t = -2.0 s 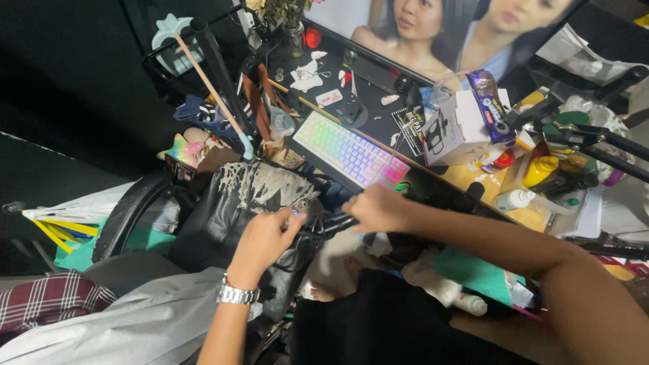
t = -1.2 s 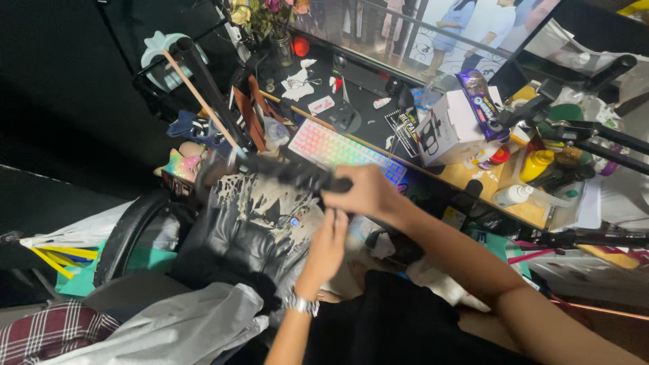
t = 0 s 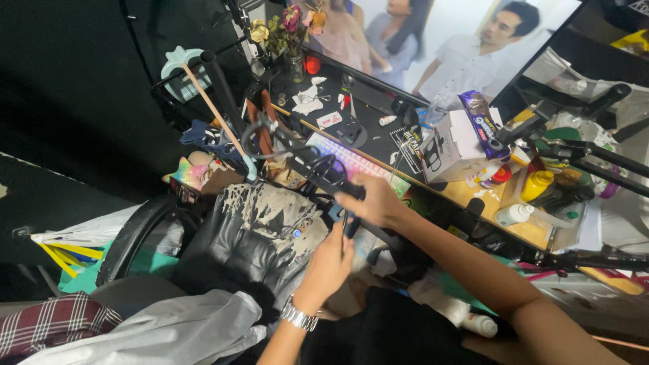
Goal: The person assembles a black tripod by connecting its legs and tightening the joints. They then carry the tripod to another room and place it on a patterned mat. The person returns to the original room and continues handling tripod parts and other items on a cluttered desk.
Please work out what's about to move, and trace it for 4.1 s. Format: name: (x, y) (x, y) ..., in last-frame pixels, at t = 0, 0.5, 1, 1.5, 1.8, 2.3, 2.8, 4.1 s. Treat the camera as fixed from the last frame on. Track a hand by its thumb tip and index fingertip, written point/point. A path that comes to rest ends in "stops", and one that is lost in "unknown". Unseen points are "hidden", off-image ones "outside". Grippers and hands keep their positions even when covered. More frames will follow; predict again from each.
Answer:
black folded tripod-like device with cord: (309, 164) (302, 212) (333, 152) (310, 226) (343, 275) (315, 260) (332, 220) (342, 279)
left hand: (348, 243)/(347, 225) (318, 240)/(310, 234) (329, 255)/(326, 248) (285, 244)/(268, 239) (321, 246)/(304, 233) (338, 256)/(345, 247) (276, 251)/(264, 250) (303, 246)/(301, 241)
right hand: (343, 200)/(350, 200) (343, 229)/(330, 205) (345, 190)/(354, 171) (360, 229)/(340, 206) (383, 251)/(357, 243) (355, 262)/(353, 231) (378, 227)/(354, 208) (385, 256)/(361, 243)

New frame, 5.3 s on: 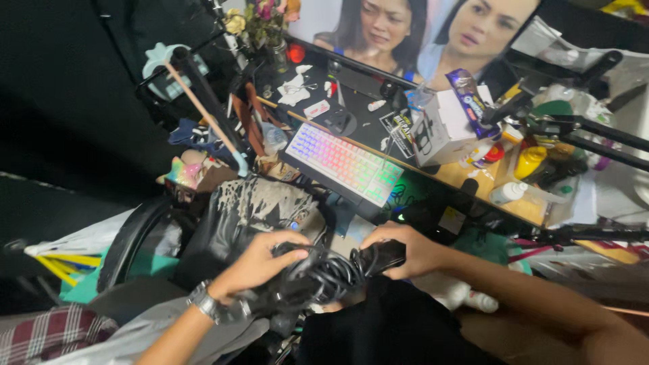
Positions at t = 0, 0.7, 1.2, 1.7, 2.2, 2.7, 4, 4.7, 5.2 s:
black folded tripod-like device with cord: (324, 276) (325, 171) (364, 84) (348, 93) (345, 99) (343, 94) (341, 89) (341, 89) hidden
long black jointed pole: (98, 20) (98, 20) (98, 20) (98, 20) (98, 20) (98, 20) (98, 20) (98, 20) (113, 18)
left hand: (304, 253)/(307, 245) (355, 204)/(345, 188) (327, 186)/(325, 175) (315, 197)/(313, 188) (313, 204)/(312, 198) (263, 206)/(265, 200) outside outside outside
right hand: (384, 272)/(364, 248) (345, 220)/(360, 185) (378, 123)/(386, 111) (359, 111)/(365, 96) (355, 118)/(361, 101) (367, 111)/(365, 87) (191, 94)/(190, 90) (140, 45)/(147, 49) (119, 30)/(126, 24)

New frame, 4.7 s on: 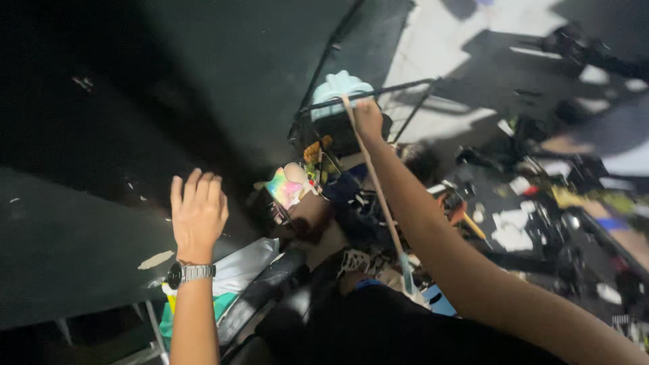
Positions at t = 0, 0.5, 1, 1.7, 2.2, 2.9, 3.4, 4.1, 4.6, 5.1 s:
long black jointed pole: (334, 46) (330, 39) (300, 36) (284, 29) (290, 12) (285, 22) (303, 6) outside outside outside
left hand: (222, 191)/(218, 178) (210, 184)/(208, 183) (208, 185)/(205, 185) (211, 188)/(206, 184) (210, 189)/(203, 186) (209, 187)/(204, 188) (210, 188)/(205, 190) (208, 188)/(204, 189) stops
right hand: (360, 102)/(362, 105) (328, 59)/(334, 52) (295, 58)/(304, 60) (296, 40)/(297, 21) (283, 30)/(289, 27) (288, 42)/(288, 36) (299, 19)/(306, 16) outside outside outside

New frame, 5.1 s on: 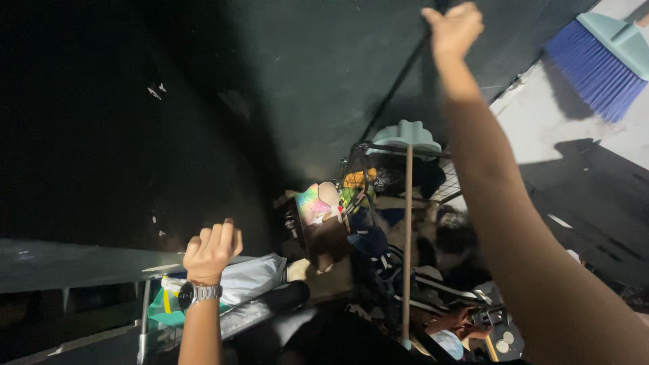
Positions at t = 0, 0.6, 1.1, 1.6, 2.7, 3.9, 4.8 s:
long black jointed pole: (424, 43) (305, 146) (355, 192) (328, 233) (374, 236) (358, 267) (337, 280)
left hand: (227, 223)/(225, 223) (254, 220)/(249, 211) (280, 231)/(282, 223) (321, 286)/(326, 285) (345, 295)/(349, 283) (265, 287)/(261, 287) (286, 263)/(285, 258)
right hand: (422, 10)/(447, 19) (317, 145)/(309, 133) (424, 213)/(438, 224) (326, 255)/(336, 233) (376, 260)/(383, 245) (357, 259)/(354, 255) (340, 269)/(336, 258)

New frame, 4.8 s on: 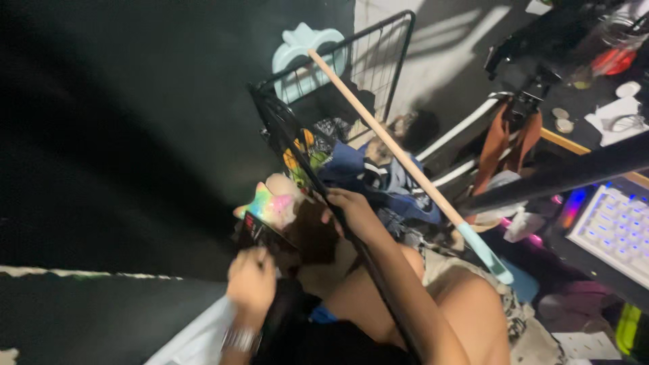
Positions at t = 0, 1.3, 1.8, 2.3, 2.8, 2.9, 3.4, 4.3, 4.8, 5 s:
long black jointed pole: (340, 215) (318, 152) (354, 118) (326, 176) (397, 182) (394, 110) outside outside outside outside
light blue dustpan with long peach handle: (360, 108) (360, 108) (360, 108) (360, 108) (360, 108) (360, 108) (360, 108) (348, 109) (378, 68) (390, 87)
left hand: (266, 249)/(262, 245) (251, 94)/(250, 93) (249, 96)/(248, 95) (262, 104)/(242, 96) (299, 124)/(294, 105) (297, 98)/(292, 87) (239, 21)/(231, 6) (223, 27)/(193, 7) (312, 98)/(302, 91) (363, 94)/(373, 104)
right hand: (333, 196)/(320, 193) (368, 215)/(350, 171) (404, 167)/(410, 157) (358, 238)/(358, 220) (451, 224)/(406, 186) (645, 194)/(517, 132) outside (399, 184)/(410, 181) (415, 201)/(423, 201) (432, 246)/(443, 242)

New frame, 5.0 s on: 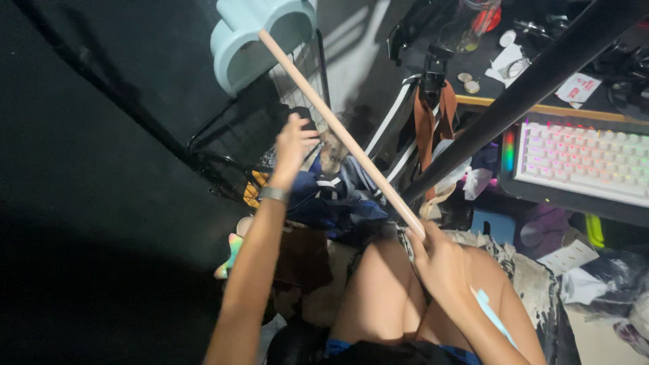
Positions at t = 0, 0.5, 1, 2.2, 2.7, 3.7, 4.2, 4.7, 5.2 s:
light blue dustpan with long peach handle: (316, 101) (345, 135) (321, 121) (285, 69) (283, 124) (281, 110) (277, 104) stops
left hand: (293, 117)/(307, 122) (357, 138)/(355, 149) (342, 137)/(332, 141) (265, 173)/(257, 164) (247, 232)/(243, 225) outside outside (168, 304)/(154, 283) (89, 233)/(58, 189)
right hand: (410, 234)/(418, 225) (417, 280)/(414, 253) (363, 190)/(360, 165) (369, 190)/(369, 163) (364, 191)/(357, 171) (350, 181)/(347, 158) (355, 183)/(354, 157) (359, 172)/(355, 159) (359, 175)/(354, 146)

